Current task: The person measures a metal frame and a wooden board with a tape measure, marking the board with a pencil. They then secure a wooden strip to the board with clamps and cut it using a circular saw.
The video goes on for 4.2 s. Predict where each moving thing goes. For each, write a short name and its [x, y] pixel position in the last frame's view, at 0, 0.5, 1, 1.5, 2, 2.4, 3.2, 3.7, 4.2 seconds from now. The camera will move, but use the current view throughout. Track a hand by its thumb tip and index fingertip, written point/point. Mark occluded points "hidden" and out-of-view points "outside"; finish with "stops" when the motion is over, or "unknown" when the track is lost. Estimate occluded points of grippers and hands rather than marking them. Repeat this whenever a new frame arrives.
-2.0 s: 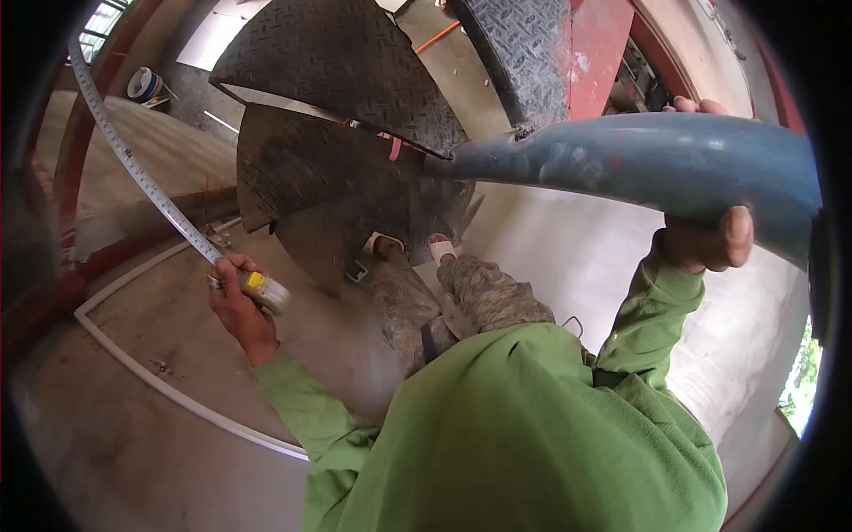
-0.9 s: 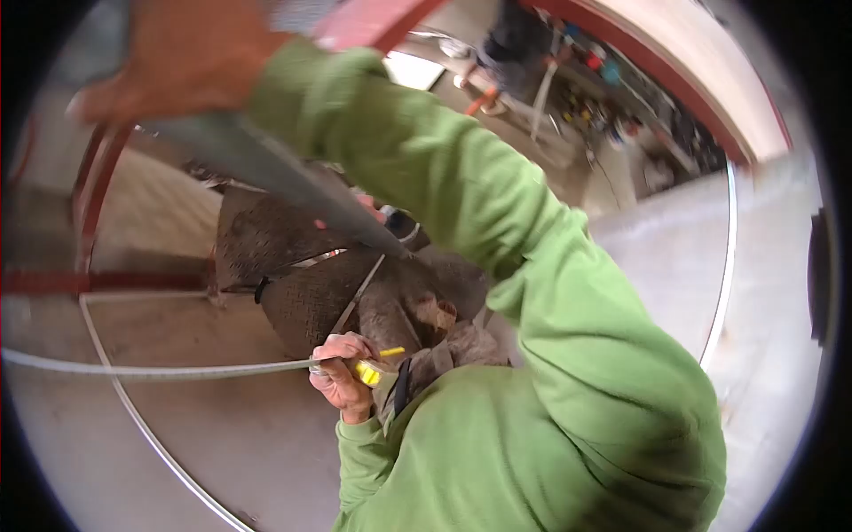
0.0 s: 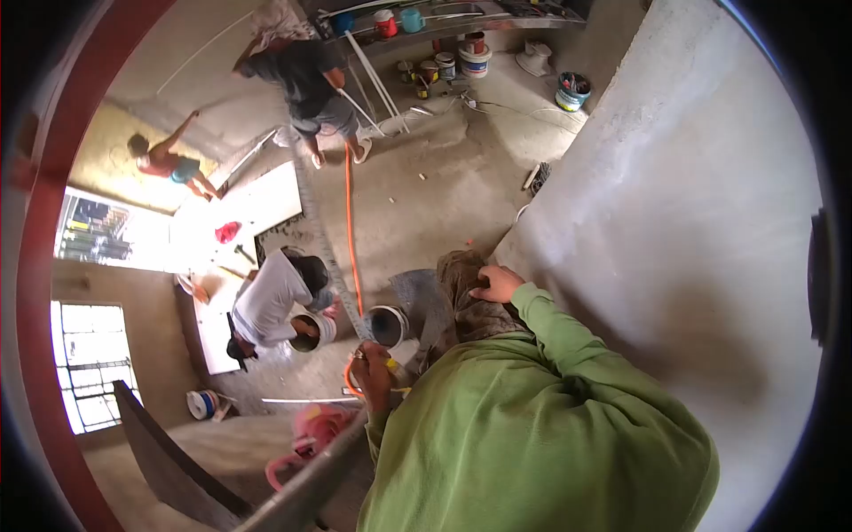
yellow tape measure: [389, 366] [380, 307] [390, 253] [436, 178] [537, 113] [579, 90] [662, 103] [694, 118] [721, 161]
left hand: [367, 345]/[381, 356] [382, 288]/[385, 300] [392, 241]/[391, 251] [440, 171]/[436, 178] [544, 111]/[537, 113] [585, 91]/[581, 92] [668, 105]/[664, 105] [698, 123]/[695, 121] [724, 166]/[722, 163]
right hand: [473, 294]/[482, 282] [450, 273]/[452, 273] [433, 225]/[439, 230] [489, 174]/[492, 175] [546, 150]/[545, 157] [602, 107]/[601, 114] [669, 123]/[668, 127] [701, 167]/[697, 168] [726, 198]/[723, 198]

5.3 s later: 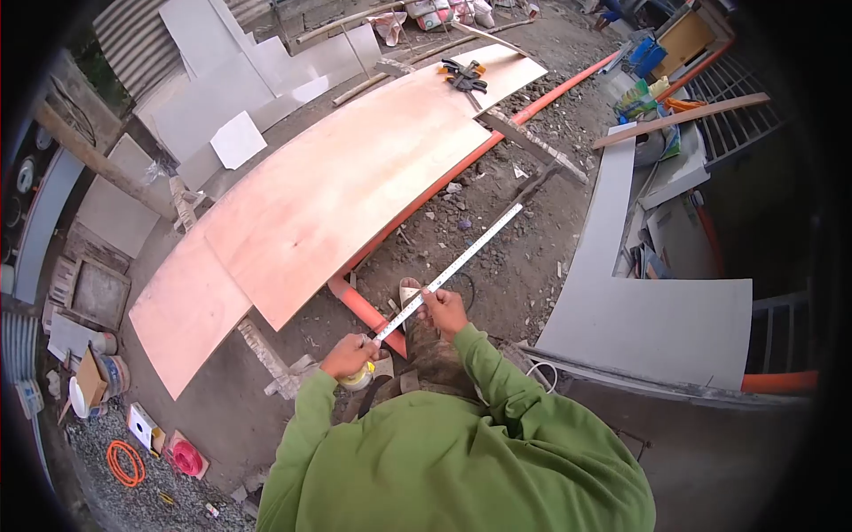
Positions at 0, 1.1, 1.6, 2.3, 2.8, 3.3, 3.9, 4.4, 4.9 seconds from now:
yellow tape measure: [357, 375] [351, 243] [383, 247] [359, 281] [348, 278] [282, 334] [282, 329] [286, 337] [276, 346]
short plywood board: [339, 186] [339, 186] [339, 186] [339, 186] [329, 200] [274, 217] [236, 246] [276, 207] [343, 195]
left hand: [378, 344]/[373, 359] [366, 222]/[363, 233] [384, 233]/[383, 247] [337, 271]/[347, 272] [324, 271]/[333, 273] [279, 324]/[282, 328] [277, 320]/[284, 324] [276, 319]/[282, 325] [266, 321]/[274, 329]
right hand: [426, 289]/[422, 301] [453, 149]/[453, 158] [399, 191]/[406, 200] [474, 134]/[493, 126] [437, 139]/[442, 127] [401, 207]/[402, 198] [346, 254]/[355, 249] [326, 265]/[335, 262] [404, 216]/[424, 222]

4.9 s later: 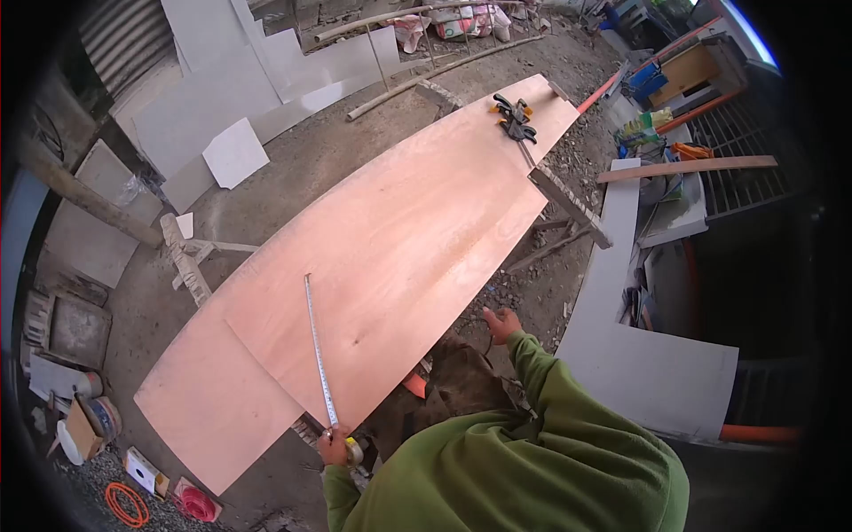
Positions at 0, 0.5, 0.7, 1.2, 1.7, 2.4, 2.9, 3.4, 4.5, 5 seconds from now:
yellow tape measure: [351, 451] [268, 473] [302, 464] [344, 451] [350, 436] [384, 370] [314, 384] [226, 426] [199, 368] [203, 358]
short plywood board: [393, 259] [368, 257] [350, 275] [326, 259] [332, 254] [368, 241] [370, 278] stops
left hand: [334, 427]/[343, 431] [250, 454]/[259, 455] [272, 452]/[272, 444] [325, 426]/[331, 426] [327, 417]/[332, 416] [365, 336]/[374, 348] [322, 356]/[321, 364] [227, 400]/[229, 409] [196, 351]/[197, 348] [195, 346]/[198, 341]
right hand: [483, 311]/[494, 311] [493, 251]/[478, 255] [468, 274]/[454, 275] [440, 289]/[427, 297] [445, 268]/[439, 279] [443, 278]/[445, 289] [379, 253]/[381, 268] [387, 172]/[384, 180] [273, 277]/[279, 274] [78, 462]/[64, 465]

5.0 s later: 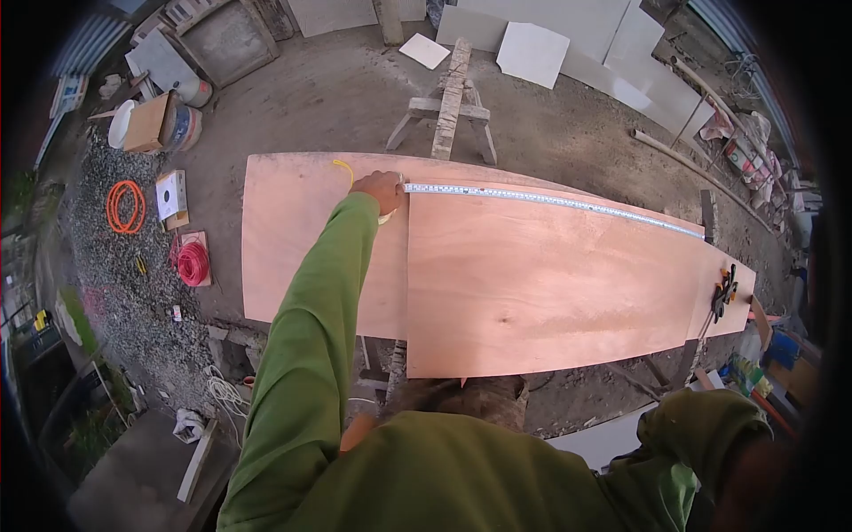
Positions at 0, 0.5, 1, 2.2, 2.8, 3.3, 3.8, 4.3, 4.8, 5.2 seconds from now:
yellow tape measure: [390, 203] [389, 207] [384, 208] [381, 208] [378, 209] [377, 209] [393, 321] [417, 387] [419, 399] [417, 399]
red pencil: hidden [589, 199] [567, 203] [550, 186] [547, 186] [537, 202] [612, 286] [600, 353] [590, 375] [583, 374]
left hand: [398, 187]/[399, 182] [397, 186]/[401, 180] [397, 186]/[399, 180] [397, 185]/[398, 182] [396, 186]/[398, 182] [395, 187]/[396, 182] [422, 297]/[415, 302] [441, 371]/[430, 370] [444, 384]/[433, 383] [440, 384]/[434, 380]

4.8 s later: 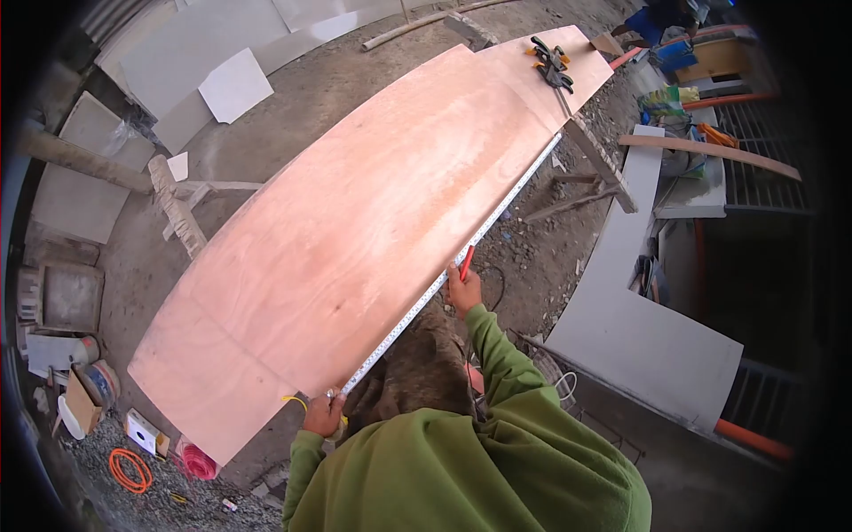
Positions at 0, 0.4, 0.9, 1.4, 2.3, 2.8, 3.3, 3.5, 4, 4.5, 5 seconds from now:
red pencil: [466, 263] [462, 268] [455, 279] [416, 316] [391, 327] [391, 330] [393, 329] [390, 330] [391, 331] [392, 334] [456, 301]
right hand: [450, 263]/[449, 277] [447, 266]/[447, 279] [449, 271]/[440, 286] [395, 325]/[400, 323] [379, 343]/[383, 340] [379, 345]/[382, 342] [379, 345]/[382, 341] [379, 345]/[382, 341] [378, 345]/[381, 341] [378, 347]/[381, 343] [437, 299]/[436, 303]

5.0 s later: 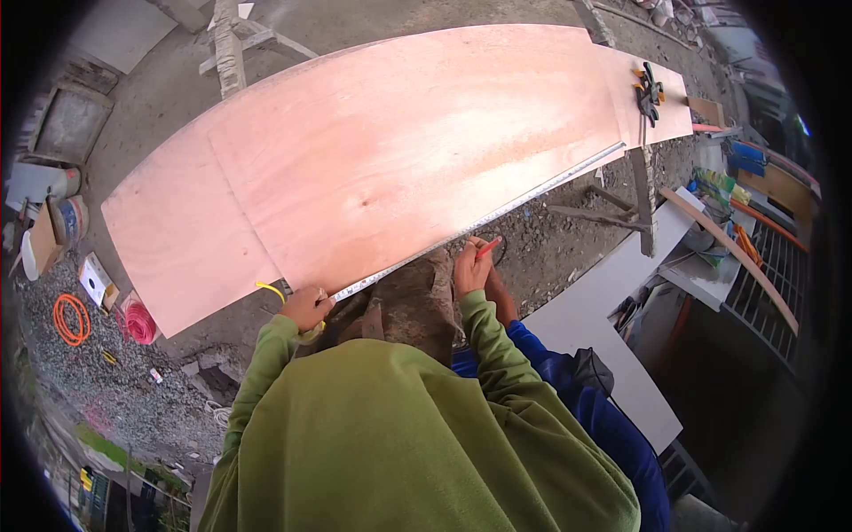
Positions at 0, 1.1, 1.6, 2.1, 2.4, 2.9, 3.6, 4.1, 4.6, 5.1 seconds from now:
yellow tape measure: [314, 325] [338, 318] [338, 318] [341, 314] [343, 312] stops
red pencil: [485, 249] [437, 240] [434, 247] [419, 248] [426, 249] [457, 261] [429, 281] stops
left hand: [333, 303]/[322, 309] [361, 286]/[358, 296] [354, 285]/[347, 295] [348, 284]/[340, 291] stops
right hand: [468, 239]/[464, 243] [426, 241]/[425, 261] [415, 256]/[418, 265] [409, 258]/[408, 259] [418, 255]/[413, 262] [439, 250]/[435, 263] [412, 268]/[416, 270] stops

